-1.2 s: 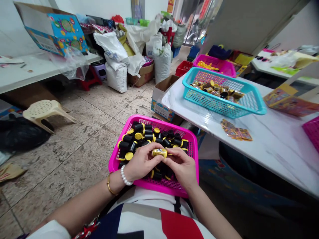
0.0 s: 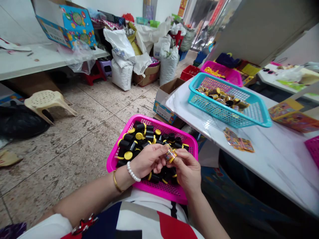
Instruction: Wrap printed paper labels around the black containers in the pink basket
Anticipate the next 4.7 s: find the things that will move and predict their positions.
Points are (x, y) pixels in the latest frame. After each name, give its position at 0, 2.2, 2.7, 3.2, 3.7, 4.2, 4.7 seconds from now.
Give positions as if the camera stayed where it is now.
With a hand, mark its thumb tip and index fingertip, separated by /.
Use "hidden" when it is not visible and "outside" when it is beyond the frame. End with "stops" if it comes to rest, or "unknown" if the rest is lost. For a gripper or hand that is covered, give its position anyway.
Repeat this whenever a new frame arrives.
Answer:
small stack of printed labels: (232, 137) (230, 134) (228, 134) (224, 132) (240, 131) (166, 159) (161, 161)
right hand: (173, 158)/(176, 154) (237, 132)/(239, 135) (225, 134)/(234, 140) (229, 133)/(231, 132) (234, 131)/(239, 131) (167, 161)/(169, 158) (158, 156)/(160, 155)

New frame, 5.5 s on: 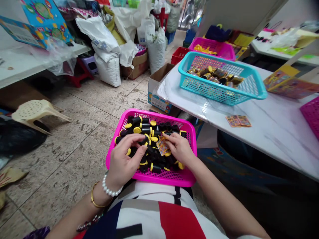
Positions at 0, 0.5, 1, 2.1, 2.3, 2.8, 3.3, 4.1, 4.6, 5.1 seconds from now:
small stack of printed labels: (163, 146) (162, 148) (161, 147) (159, 146) (159, 145) (157, 146) (160, 148) stops
printed paper label: hidden hidden hidden hidden hidden hidden (138, 142) (143, 135) (145, 138) (147, 138)
left hand: (144, 147)/(145, 139) (155, 144)/(154, 140) (151, 140)/(152, 145) (144, 146)/(144, 144) (147, 146)/(149, 148) (148, 148)/(147, 150) (135, 137)/(136, 138) (139, 131)/(140, 134) (142, 133)/(141, 137) (143, 134)/(144, 137)
right hand: (166, 141)/(161, 135) (167, 144)/(168, 144) (163, 140)/(165, 147) (158, 146)/(161, 150) (157, 147)/(160, 151) (154, 149)/(156, 155) (148, 134)/(151, 129) (156, 140)/(159, 133) (158, 141)/(162, 135) (159, 146)/(161, 139)

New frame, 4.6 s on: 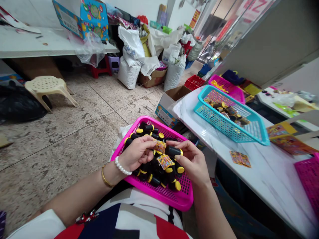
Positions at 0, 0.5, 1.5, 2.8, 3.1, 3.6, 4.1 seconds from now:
printed paper label: (160, 147) (161, 148) (163, 156) (169, 158) (243, 109) hidden hidden
black container with yellow lid: (173, 152) (171, 153) (164, 157) (169, 159) (244, 109) hidden hidden
left hand: (159, 142)/(156, 145) (160, 143)/(159, 146) (166, 158)/(167, 154) (169, 149)/(167, 159) (167, 166)/(167, 167) (159, 163)/(158, 164) (162, 161)/(160, 162)
right hand: (174, 155)/(177, 150) (170, 159)/(175, 152) (167, 164)/(169, 155) (171, 162)/(175, 156) (244, 117)/(250, 113) (164, 162)/(164, 161) (168, 159)/(167, 160)

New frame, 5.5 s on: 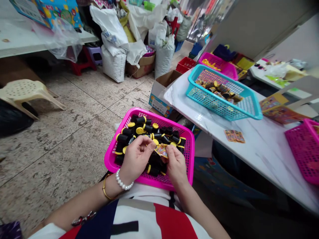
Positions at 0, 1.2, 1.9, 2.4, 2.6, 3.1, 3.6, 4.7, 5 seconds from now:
printed paper label: hidden (147, 151) (152, 142) (152, 142) (153, 144) (149, 145) (156, 152) (229, 78) hidden
black container with yellow lid: hidden hidden (164, 143) (163, 144) (161, 146) (157, 148) (158, 152) (229, 78) hidden
left hand: (155, 145)/(154, 146) (147, 146)/(147, 148) (153, 140)/(150, 140) (150, 139)/(149, 139) (150, 139)/(148, 141) (158, 149)/(155, 148) (162, 153)/(165, 148) (157, 160)/(158, 160) (150, 154)/(151, 154)
right hand: (166, 146)/(162, 154) (158, 140)/(155, 140) (165, 146)/(168, 137) (159, 149)/(166, 143) (158, 150)/(165, 144) (162, 155)/(162, 144) (162, 156)/(164, 149) (218, 97)/(228, 84) (162, 150)/(160, 149)

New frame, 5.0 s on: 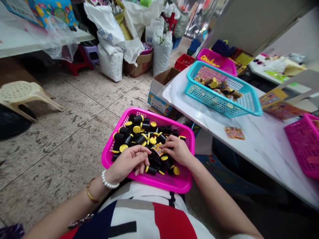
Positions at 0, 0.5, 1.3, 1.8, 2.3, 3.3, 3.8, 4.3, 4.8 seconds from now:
printed paper label: hidden hidden hidden (148, 148) (142, 145) (150, 139) (151, 140) (153, 145) (150, 147)
black container with yellow lid: hidden hidden hidden hidden (153, 129) (164, 137) (161, 140) (158, 146) (152, 147)
left hand: (149, 154)/(151, 154) (157, 153)/(155, 151) (152, 152)/(155, 151) (146, 146)/(144, 147) (141, 142)/(137, 144) (148, 137)/(148, 139) (148, 137)/(147, 138) (147, 141)/(146, 140) (160, 150)/(159, 144)
right hand: (161, 149)/(159, 148) (164, 153)/(161, 149) (163, 148)/(165, 159) (156, 133)/(155, 134) (153, 129)/(154, 125) (166, 138)/(166, 133) (164, 143)/(165, 136) (161, 149)/(166, 140) (161, 155)/(159, 146)

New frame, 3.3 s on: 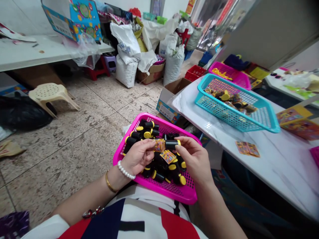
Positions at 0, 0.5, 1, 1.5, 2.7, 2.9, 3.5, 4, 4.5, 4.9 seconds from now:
small stack of printed labels: (168, 157) (168, 157) (168, 157) (168, 157) (168, 157) (168, 157) (168, 156) (165, 158) (164, 157) (160, 154)
printed paper label: (159, 145) (160, 145) (161, 150) (158, 152) (222, 110) hidden hidden hidden hidden hidden
black container with yellow lid: (172, 144) (169, 146) (166, 152) (160, 153) (222, 110) hidden hidden hidden hidden hidden
left hand: (157, 142)/(156, 144) (157, 142)/(156, 143) (157, 146)/(155, 145) (168, 156)/(167, 150) (168, 159)/(166, 162) (162, 161)/(162, 164) (161, 157)/(160, 161) (165, 155)/(163, 157) (158, 152)/(160, 154) (158, 156)/(160, 155)
right hand: (175, 145)/(175, 140) (172, 149)/(174, 143) (169, 155)/(174, 147) (168, 161)/(167, 152) (228, 111)/(230, 103) (234, 102)/(234, 95) (172, 154)/(172, 158) (169, 154)/(168, 162) (170, 156)/(170, 166) (164, 156)/(163, 163)

